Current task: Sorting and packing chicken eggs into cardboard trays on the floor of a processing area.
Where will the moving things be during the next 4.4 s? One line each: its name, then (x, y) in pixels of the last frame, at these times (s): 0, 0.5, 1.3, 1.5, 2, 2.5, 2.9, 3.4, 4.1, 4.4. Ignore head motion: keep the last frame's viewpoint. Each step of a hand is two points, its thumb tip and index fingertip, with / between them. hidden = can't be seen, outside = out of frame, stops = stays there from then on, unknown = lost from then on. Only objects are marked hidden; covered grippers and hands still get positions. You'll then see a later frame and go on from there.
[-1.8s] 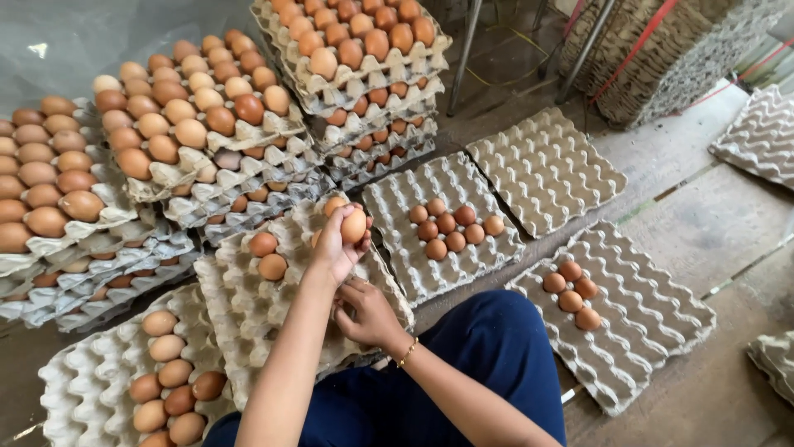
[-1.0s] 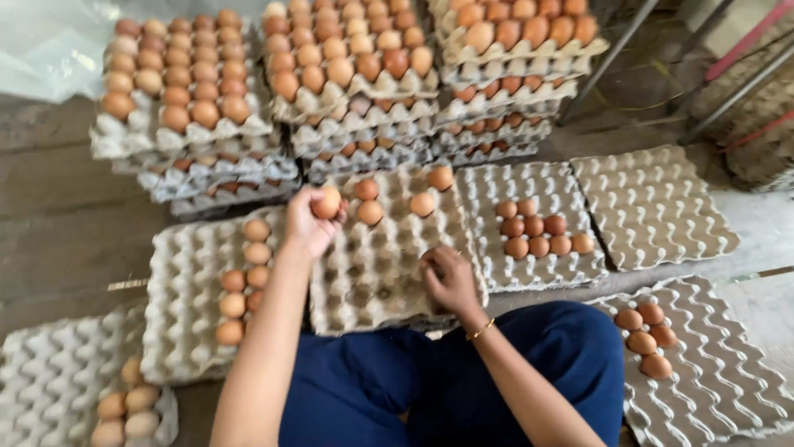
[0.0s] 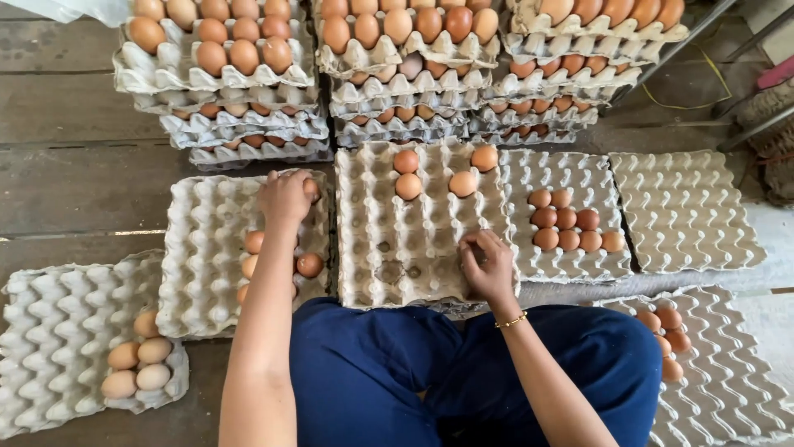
reddish-brown egg: (406, 161) (410, 157) (382, 186) (361, 212) (312, 231) (289, 215) (295, 218) (310, 214) (310, 223) (310, 223)
left hand: (308, 189)/(308, 181) (415, 160)/(391, 151) (390, 183)/(378, 163) (334, 163)/(355, 181) (273, 187)/(298, 206) (281, 196)/(282, 197) (293, 200)/(276, 196) (315, 216)/(301, 197) (323, 219)/(305, 201) (325, 217)/(309, 199)
right hand: (463, 245)/(461, 246) (467, 244)/(464, 246) (469, 249)/(467, 251) (469, 248)/(465, 250) (470, 249)/(467, 251) (472, 251)/(470, 253) stops

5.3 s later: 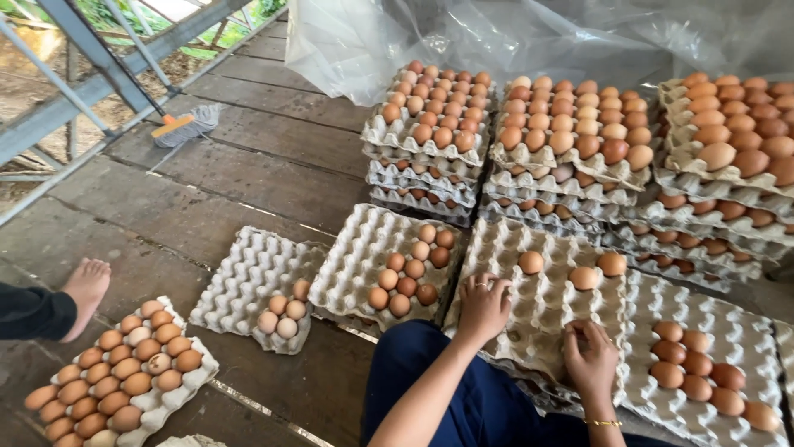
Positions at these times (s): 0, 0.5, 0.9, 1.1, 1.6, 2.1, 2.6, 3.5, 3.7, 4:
light brown egg: (531, 262) (531, 262) (531, 262) (531, 262) (536, 270) (609, 321) (709, 361) (744, 365) (733, 363) (729, 358)
left hand: (507, 299)/(507, 284) (502, 297)/(508, 281) (476, 286)/(470, 266) (474, 285)/(468, 265) (473, 286)/(468, 271) (472, 289)/(471, 278) stops
right hand: (571, 333)/(571, 328) (567, 328)/(567, 327) (559, 310)/(560, 302) (530, 282)/(536, 264) (528, 279)/(548, 252) (625, 301)/(607, 304) (731, 349)/(716, 348) (739, 372)/(765, 356) (724, 368)/(752, 353) (725, 362)/(747, 354)

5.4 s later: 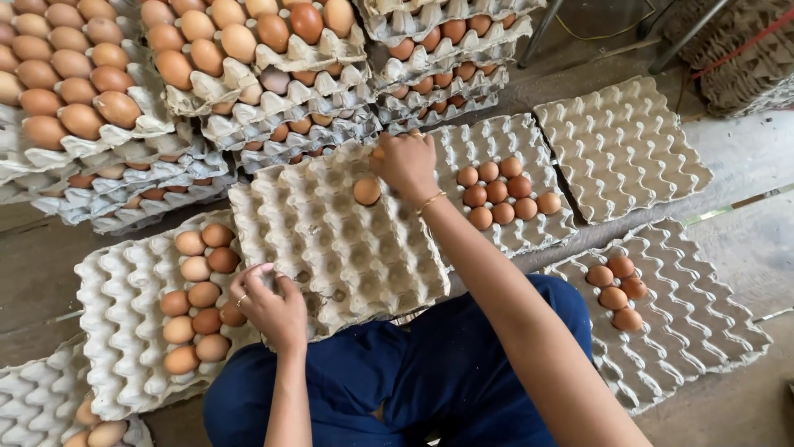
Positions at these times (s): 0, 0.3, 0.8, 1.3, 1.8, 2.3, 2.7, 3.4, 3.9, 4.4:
orange-brown egg: (378, 155) (413, 163) (495, 182) (397, 200) (370, 232) (199, 282) (225, 287) (230, 283) (217, 302) (217, 302)
pale tan egg: (366, 190) (366, 190) (366, 190) (366, 190) (366, 190) (366, 190) (366, 190) (372, 189) (381, 262) (376, 285)
left hand: (280, 277)/(271, 267) (282, 277)/(273, 265) (278, 278)/(273, 269) (285, 277)/(278, 266) (379, 248)/(368, 210) (228, 281)/(195, 262) (245, 291)/(225, 274) (250, 285)/(224, 274) (384, 295)/(362, 260) (390, 304)/(365, 275)
right hand: (371, 164)/(385, 152) (407, 174)/(409, 144) (501, 158)/(490, 166) (390, 205)/(399, 178) (364, 251)/(376, 211) (389, 226)/(388, 214) (395, 212)/(393, 208) (370, 199)/(376, 176) (373, 264)/(376, 243) (394, 251)/(374, 255)

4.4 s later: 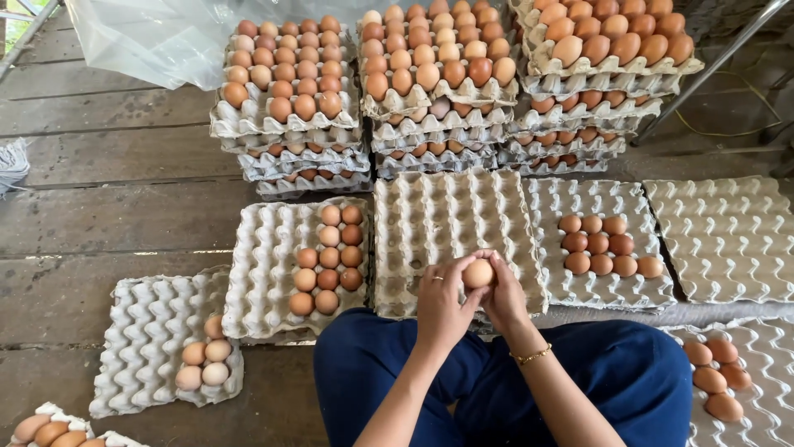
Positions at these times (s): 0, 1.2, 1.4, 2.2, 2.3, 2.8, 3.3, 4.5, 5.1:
pale tan egg: (478, 273) (447, 278) (418, 274) (400, 273) (392, 265) (347, 250) (323, 235) (311, 229) (311, 229)
stained beige cardboard egg tray: (457, 241) (457, 241) (457, 241) (457, 241) (457, 241) (457, 241) (457, 241) (452, 234) (459, 207)
left hand: (486, 292)/(474, 260) (465, 288)/(445, 265) (435, 268)/(431, 266) (399, 254)/(388, 257) (395, 255)/(380, 249) (339, 233)/(338, 236) (327, 229)/(315, 230) (391, 229)/(370, 211) (392, 224)/(374, 209)
right hand: (494, 254)/(475, 254) (479, 263)/(459, 270) (473, 267)/(471, 269) (460, 277)/(464, 274) (460, 276)/(464, 273) (463, 277)/(464, 274) (462, 275)/(462, 272) (475, 273)/(471, 271) (540, 243)/(538, 239)

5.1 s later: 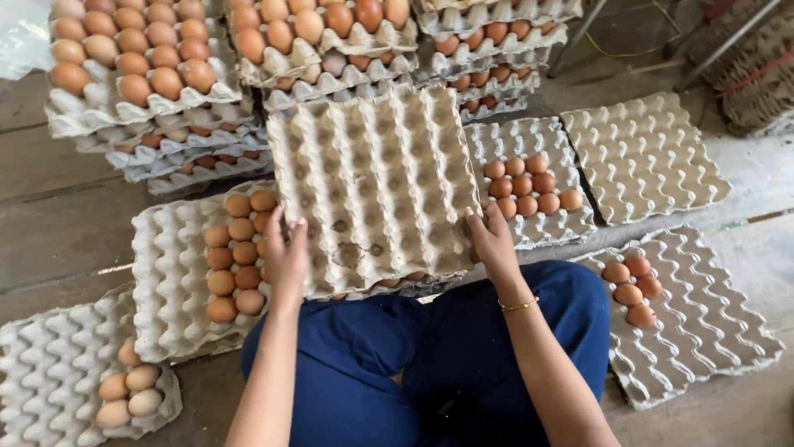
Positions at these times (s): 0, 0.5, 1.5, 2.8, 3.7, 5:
stained beige cardboard egg tray: (375, 189) (481, 163) (645, 155) (639, 135) (633, 150) (634, 158)
left hand: (304, 219)/(283, 204) (359, 205)/(354, 188) (373, 258)/(358, 222) (382, 257)/(365, 222) (379, 256)/(363, 222) (381, 245)/(361, 213)
right hand: (469, 211)/(468, 206) (573, 218)/(579, 210) (659, 212)/(650, 212) (605, 169)/(590, 190) (634, 210)/(652, 205) (395, 227)/(394, 214)

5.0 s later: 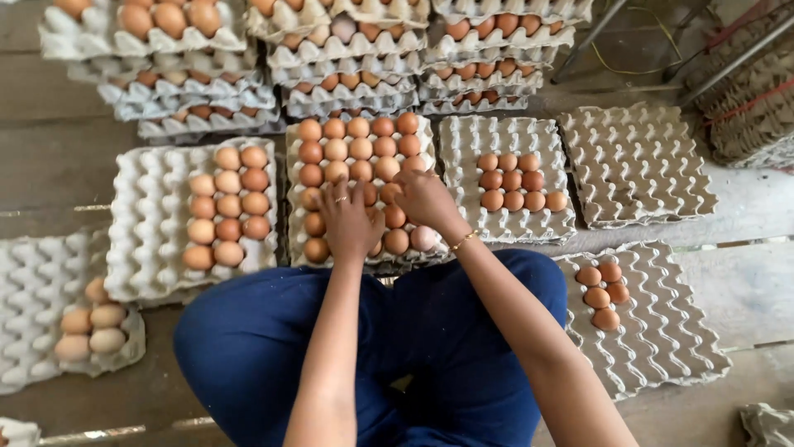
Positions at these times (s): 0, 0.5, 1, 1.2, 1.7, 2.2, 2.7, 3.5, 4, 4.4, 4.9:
large tan egg: (384, 176) (384, 176) (386, 180) (389, 179) (344, 207) (91, 274) (80, 304) (77, 297) stops
left hand: (378, 215)/(363, 180) (376, 224)/(357, 189) (375, 230)/(361, 195) (380, 214)/(359, 174) (352, 198)/(350, 184) (64, 280)/(61, 264) (92, 310)/(65, 295) (127, 215)/(113, 197) (340, 176)/(323, 162) (344, 177)/(325, 162) (341, 183)/(319, 168)
right hand: (394, 197)/(395, 185) (394, 177)/(398, 175) (384, 190)/(392, 171) (389, 184)/(395, 168) (403, 178)/(379, 193) (406, 179)/(392, 188) (391, 184)/(384, 194) (426, 183)/(423, 177) (417, 187)/(419, 178) (410, 188)/(420, 178) (410, 191)/(419, 177)

